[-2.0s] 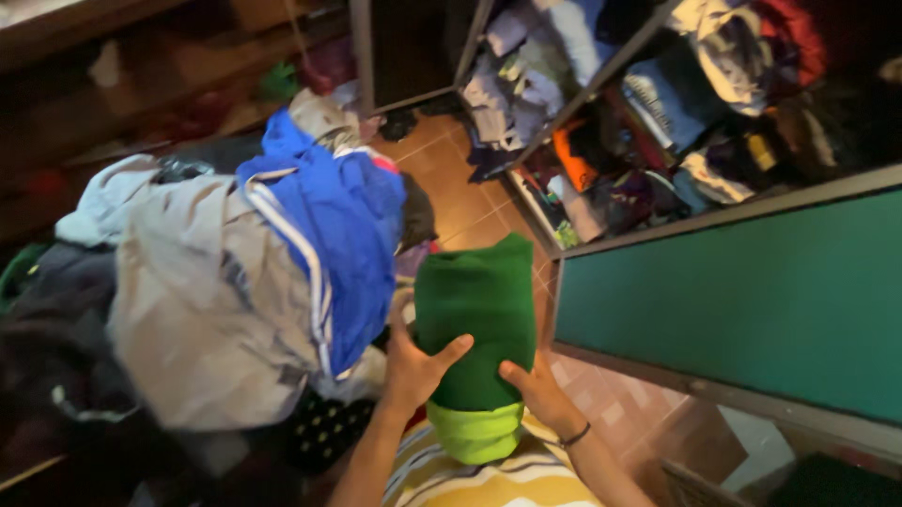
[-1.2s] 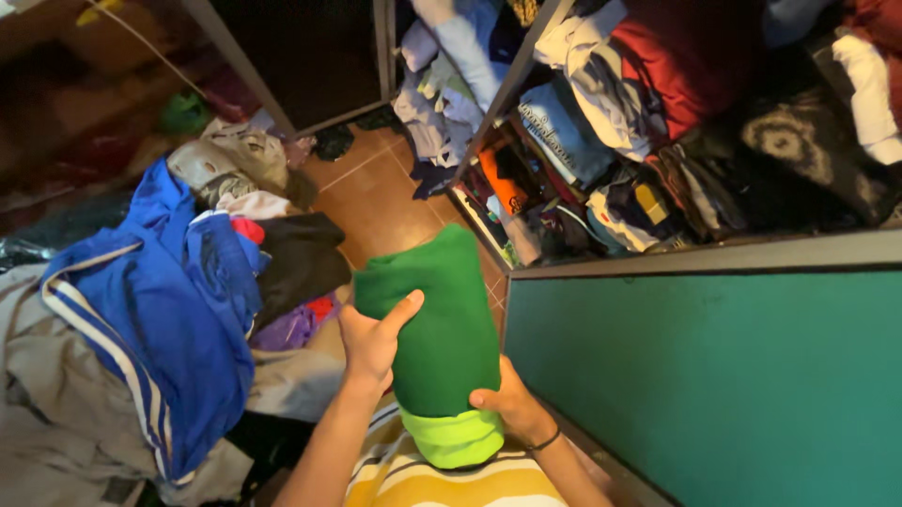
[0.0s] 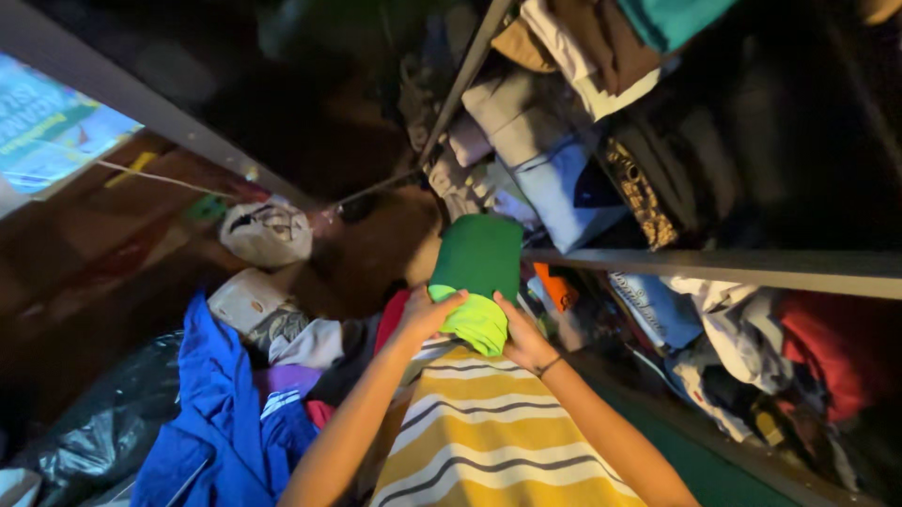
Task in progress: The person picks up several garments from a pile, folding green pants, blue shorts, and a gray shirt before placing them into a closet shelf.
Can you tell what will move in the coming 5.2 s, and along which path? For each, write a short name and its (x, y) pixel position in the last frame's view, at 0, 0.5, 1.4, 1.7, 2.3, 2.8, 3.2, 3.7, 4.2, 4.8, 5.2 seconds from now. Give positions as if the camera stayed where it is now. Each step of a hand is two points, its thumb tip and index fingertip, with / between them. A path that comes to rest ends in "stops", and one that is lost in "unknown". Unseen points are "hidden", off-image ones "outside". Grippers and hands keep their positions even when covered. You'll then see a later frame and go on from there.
green pants with lime band: (475, 279) (484, 217) (517, 117) (512, 95) stops
blue track pants with white stripes: (218, 422) (218, 422) (218, 422) (218, 422) (218, 422) (218, 422) (218, 422) (218, 422) outside outside outside
left hand: (465, 296)/(454, 295) (467, 228)/(452, 221) (495, 154)/(475, 144) (504, 203)/(489, 188) (465, 266)/(461, 255) (502, 427)/(473, 397) outside outside outside outside outside
right hand: (497, 298)/(480, 301) (500, 234)/(493, 228) (560, 122)/(539, 121) (534, 121)/(526, 130) (465, 308)/(469, 275) (499, 466)/(485, 422) outside outside outside outside outside

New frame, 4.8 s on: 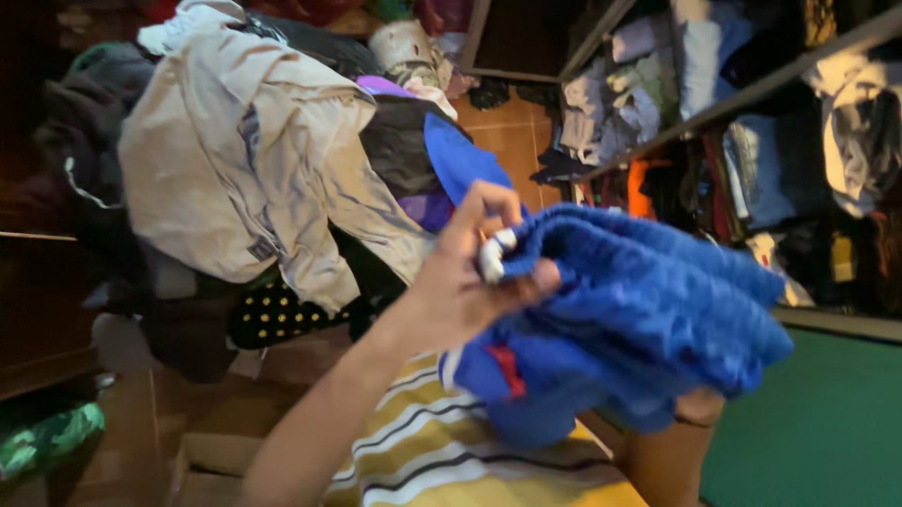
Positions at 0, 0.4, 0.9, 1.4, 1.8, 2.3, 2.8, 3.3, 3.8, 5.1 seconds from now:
blue track pants with white stripes: (620, 317) (524, 339) (550, 343) (652, 321) (548, 291) (437, 428) (368, 328) (407, 365) (376, 297) (377, 367)
left hand: (554, 290)/(517, 239) (435, 270)/(437, 251) (416, 313)/(426, 286) (547, 325)/(537, 301) (430, 317)/(406, 297) outside (71, 467)/(37, 437) (114, 462)/(91, 454) (333, 346)/(313, 354) (296, 429)/(286, 375)
right hand: (639, 321)/(697, 262) (524, 349)/(565, 279) (623, 345)/(639, 311) (751, 310)/(789, 279) (643, 292)/(647, 259) (550, 450)/(521, 419) (431, 335)/(404, 311) (431, 246)/(439, 225) (374, 340)/(372, 311) (356, 436)/(333, 383)

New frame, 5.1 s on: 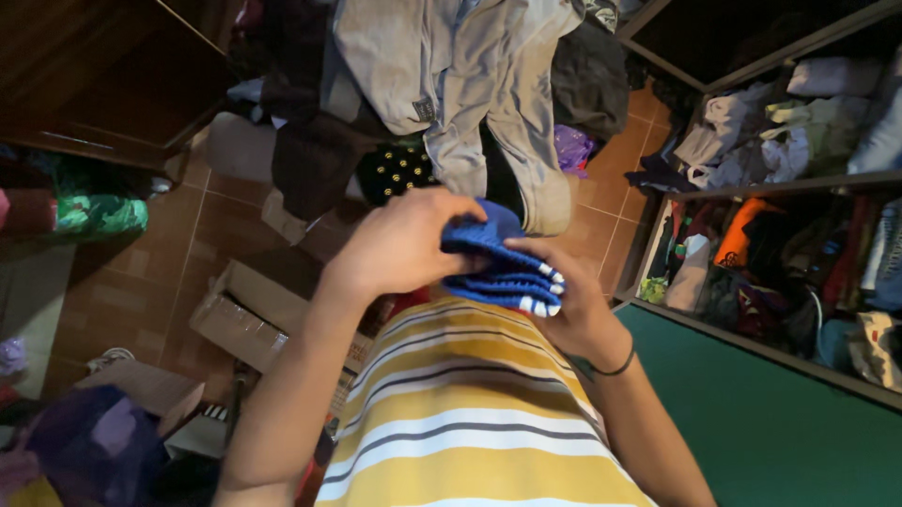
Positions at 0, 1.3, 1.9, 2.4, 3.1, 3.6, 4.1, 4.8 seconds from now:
blue track pants with white stripes: (496, 265) (459, 287) (474, 357) (517, 356) (559, 383) (510, 411) outside (458, 91)
left hand: (477, 269)/(482, 217) (410, 289)/(402, 265) (398, 347)/(399, 337) (446, 342)/(439, 338) (490, 412)/(497, 377) (429, 444)/(438, 405) outside (412, 217)/(378, 203)
right hand: (504, 306)/(509, 247) (483, 312)/(492, 271) (478, 372)/(500, 325) (576, 362)/(577, 309) (634, 378)/(632, 342) (623, 441)/(616, 375) outside (480, 205)/(489, 205)

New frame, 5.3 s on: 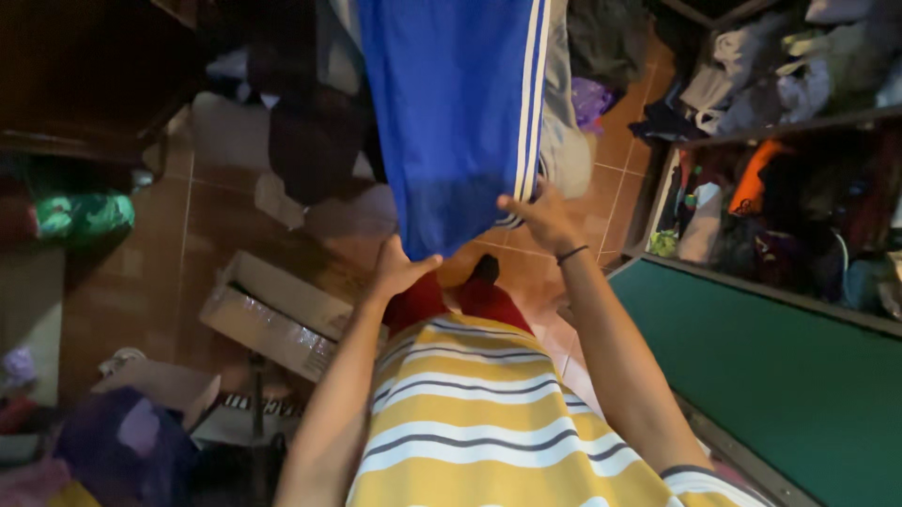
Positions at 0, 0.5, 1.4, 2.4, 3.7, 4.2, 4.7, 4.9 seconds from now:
blue track pants with white stripes: (454, 120) (464, 173) (466, 177) (457, 135) (468, 81) (466, 101) (465, 86) (469, 80)
left hand: (436, 253)/(423, 230) (449, 316)/(443, 300) (451, 324)/(430, 295) (412, 301)/(438, 277) (425, 192)/(387, 181) (429, 214)/(419, 206) (424, 234)/(433, 210) (413, 242)/(432, 214)
right hand: (502, 200)/(505, 183) (502, 304)/(491, 269) (511, 306)/(529, 276) (552, 317)/(535, 278) (516, 196)/(530, 190) (516, 212)/(521, 202) (524, 231)/(516, 195) (528, 229)/(530, 199)

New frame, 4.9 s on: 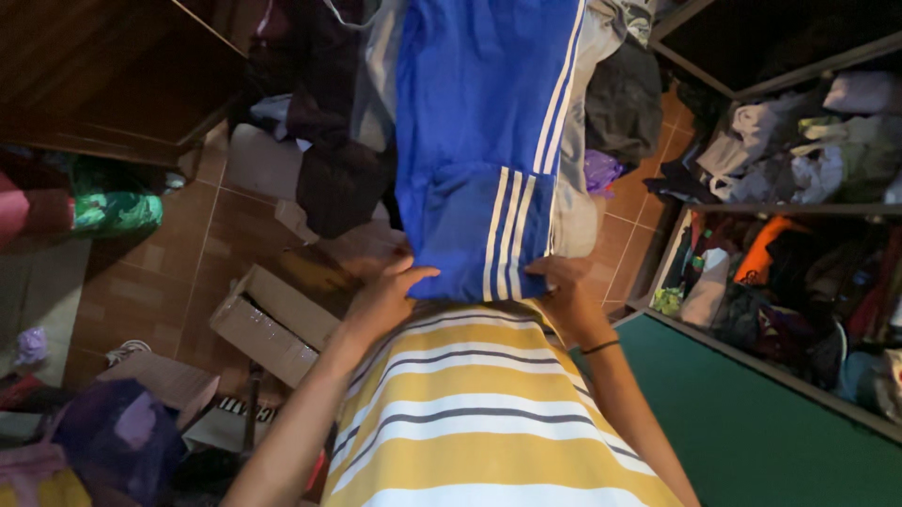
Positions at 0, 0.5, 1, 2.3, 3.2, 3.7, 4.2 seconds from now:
blue track pants with white stripes: (482, 155) (490, 131) (484, 81) (487, 42) (499, 83) (497, 83) (501, 92)
left hand: (415, 296)/(436, 272) (449, 256)/(445, 243) (429, 114)/(404, 100) (453, 209)/(465, 172) (437, 143)/(403, 114) (454, 217)/(473, 152) (434, 199)/(461, 155)
right hand: (524, 294)/(529, 265) (568, 250)/(554, 227) (536, 142)/(541, 129) (540, 199)/(518, 173) (493, 185)/(506, 131) (475, 235)/(491, 159) (522, 199)/(504, 163)

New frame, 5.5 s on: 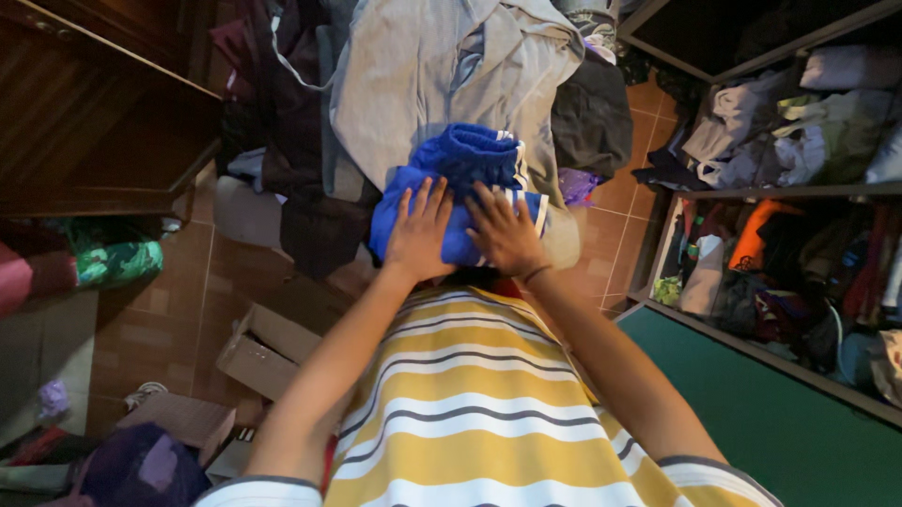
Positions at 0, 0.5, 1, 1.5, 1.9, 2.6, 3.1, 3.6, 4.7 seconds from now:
blue track pants with white stripes: (461, 190) (455, 181) (474, 158) (487, 183) (556, 274) (777, 309) (868, 257) outside outside
left hand: (450, 265)/(447, 191) (444, 216)/(444, 196) (476, 190)/(461, 177) (484, 191)/(472, 173) (560, 250)/(557, 236) (791, 304)/(761, 280) (813, 244)/(782, 224) (882, 78)/(836, 76) outside
right hand: (467, 240)/(469, 201) (500, 233)/(483, 196) (502, 191)/(505, 147) (497, 225)/(511, 184) (536, 318)/(562, 280) (741, 363)/(744, 333) (846, 289)/(844, 270) outside outside

